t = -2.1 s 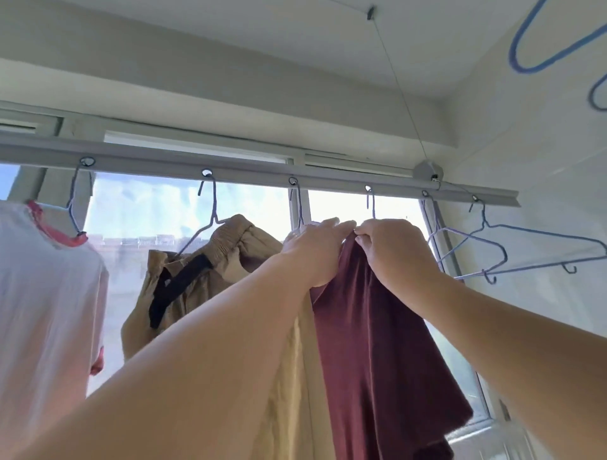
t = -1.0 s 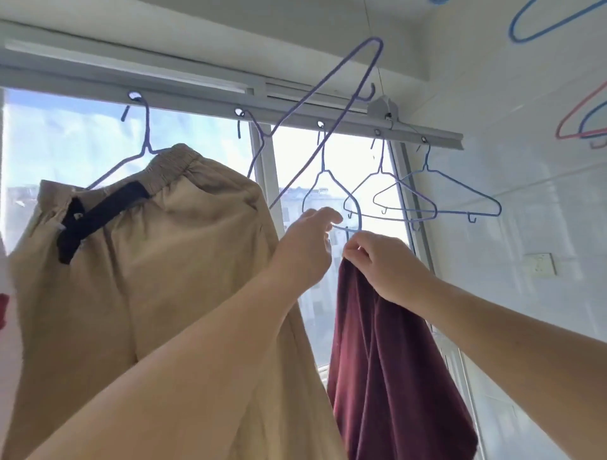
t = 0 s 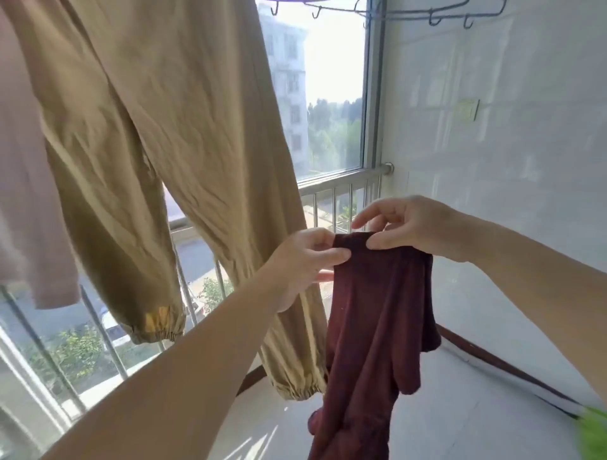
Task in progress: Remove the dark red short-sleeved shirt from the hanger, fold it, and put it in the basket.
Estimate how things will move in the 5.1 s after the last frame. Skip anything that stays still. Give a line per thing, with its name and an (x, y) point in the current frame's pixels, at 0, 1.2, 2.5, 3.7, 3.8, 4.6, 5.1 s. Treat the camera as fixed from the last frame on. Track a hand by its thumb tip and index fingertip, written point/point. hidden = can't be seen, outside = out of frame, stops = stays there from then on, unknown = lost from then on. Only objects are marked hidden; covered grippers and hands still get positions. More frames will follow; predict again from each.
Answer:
dark red short-sleeved shirt: (375, 332) outside outside outside outside outside outside
left hand: (349, 255)/(348, 253) outside outside outside outside outside outside
right hand: (362, 245)/(351, 232) outside outside (206, 440)/(210, 434) (204, 441)/(209, 431) outside outside

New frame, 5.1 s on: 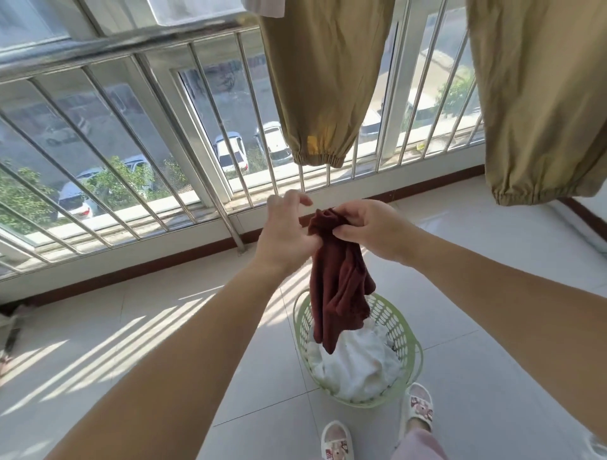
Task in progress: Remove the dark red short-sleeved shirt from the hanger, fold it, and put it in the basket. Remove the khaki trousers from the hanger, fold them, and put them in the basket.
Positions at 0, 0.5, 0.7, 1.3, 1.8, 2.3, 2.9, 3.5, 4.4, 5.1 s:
dark red short-sleeved shirt: (337, 280) (351, 265) (348, 264) (351, 259) (352, 280) (352, 338) (346, 337) (353, 336) hidden hidden
left hand: (319, 233)/(314, 204) (356, 218)/(359, 214) (348, 204)/(350, 203) (328, 223)/(325, 217) (336, 268)/(328, 267) (339, 350)/(333, 348) (331, 311)/(331, 296) (347, 317)/(350, 303) outside unknown
right hand: (335, 231)/(323, 225) (362, 248)/(355, 229) (367, 248)/(374, 248) (377, 235)/(378, 242) (376, 274)/(378, 281) (376, 364)/(378, 367) (362, 309)/(357, 304) (350, 309)/(346, 308) outside unknown

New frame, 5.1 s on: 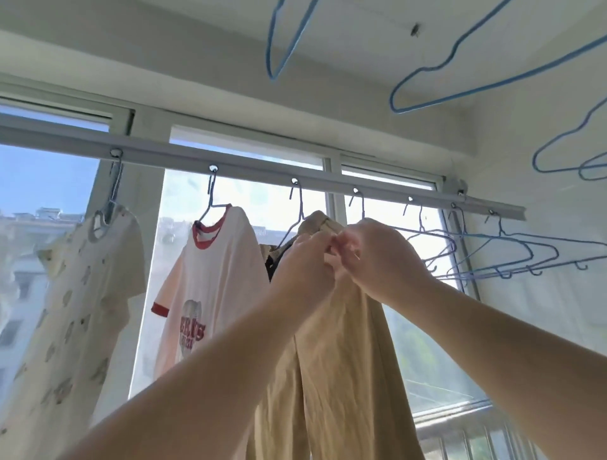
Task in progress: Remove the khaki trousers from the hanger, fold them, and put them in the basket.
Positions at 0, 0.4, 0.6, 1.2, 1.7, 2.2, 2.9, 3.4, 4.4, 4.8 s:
khaki trousers: (341, 375) (337, 313) (342, 306) (354, 310) (370, 312) (386, 318) (393, 346) (373, 374) outside outside
purple wire hanger: (299, 220) (299, 220) (299, 220) (346, 207) (359, 207) (387, 229) (383, 220) (380, 195) (297, 336) (297, 336)
left hand: (323, 254)/(344, 237) (323, 216)/(319, 198) (327, 212)/(314, 195) (336, 209)/(343, 203) (359, 220)/(363, 220) (380, 229)/(364, 217) (380, 215)/(361, 205) (357, 217)/(351, 196) outside outside
right hand: (337, 242)/(333, 249) (336, 214)/(328, 203) (331, 211)/(326, 201) (345, 238)/(334, 215) (366, 231)/(380, 235) (392, 242)/(421, 248) (405, 250)/(438, 266) (396, 268)/(425, 279) (382, 440)/(396, 420) outside

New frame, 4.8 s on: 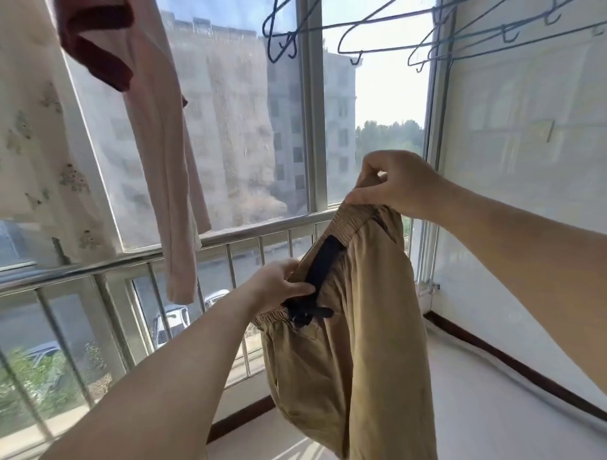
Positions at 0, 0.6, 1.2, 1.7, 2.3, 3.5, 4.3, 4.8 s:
khaki trousers: (356, 337) (323, 390) (313, 345) (313, 390) (357, 434) outside (313, 452) (301, 423)
left hand: (313, 290)/(316, 276) (297, 302)/(291, 302) (336, 236)/(320, 238) (342, 305)/(327, 294) (287, 377)/(286, 358) (197, 370)/(202, 358) (277, 339)/(269, 338) (253, 319)/(230, 303)
right hand: (343, 198)/(367, 191) (360, 278)/(335, 266) (366, 267)/(347, 245) (342, 295)/(338, 294) (343, 316)/(350, 317) (344, 340)/(341, 326) (280, 336)/(287, 316) (289, 296)/(285, 267)

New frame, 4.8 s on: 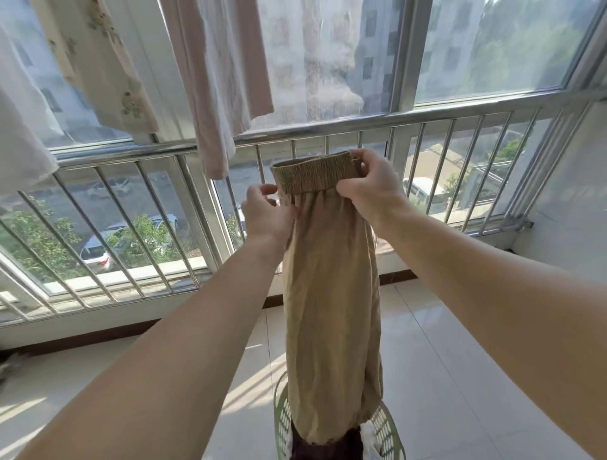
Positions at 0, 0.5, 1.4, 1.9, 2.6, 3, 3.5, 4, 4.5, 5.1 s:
khaki trousers: (330, 304) (335, 281) (362, 315) (339, 406) (335, 393) (334, 371) (330, 385) (330, 391) (333, 421) (334, 427)
left hand: (299, 206)/(279, 187) (307, 199)/(301, 179) (332, 260)/(322, 231) (312, 355)/(308, 320) (313, 339)/(311, 316) (318, 319)/(315, 302) (323, 328)/(319, 313) (327, 329)/(321, 318) (311, 373)/(310, 371) (307, 444)/(317, 439)
right hand: (338, 187)/(338, 157) (382, 152)/(367, 121) (414, 240)/(404, 216) (394, 345)/(376, 320) (366, 326)/(353, 307) (358, 308)/(346, 295) (356, 325)/(346, 316) (355, 333)/(346, 323) (349, 375)/(340, 366) (356, 444)/(339, 436)

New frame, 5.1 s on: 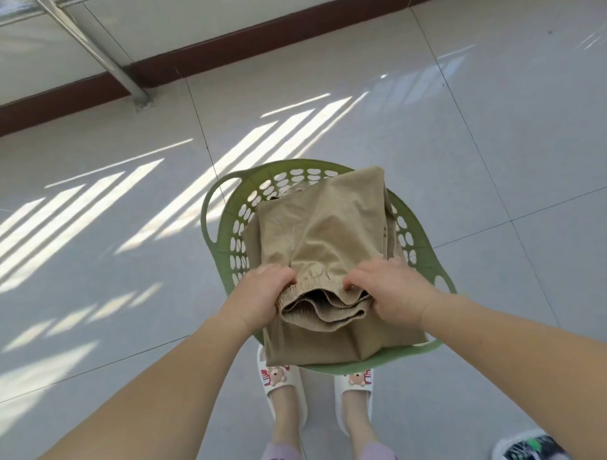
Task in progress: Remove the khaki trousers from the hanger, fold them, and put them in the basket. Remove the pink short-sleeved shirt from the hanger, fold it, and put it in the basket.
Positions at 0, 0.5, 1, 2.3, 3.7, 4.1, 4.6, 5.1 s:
left hand: (281, 293)/(297, 283) (319, 331)/(321, 268) (316, 313)/(318, 260) unknown
right hand: (371, 292)/(338, 280) (353, 313)/(327, 257) (345, 305)/(323, 257) unknown

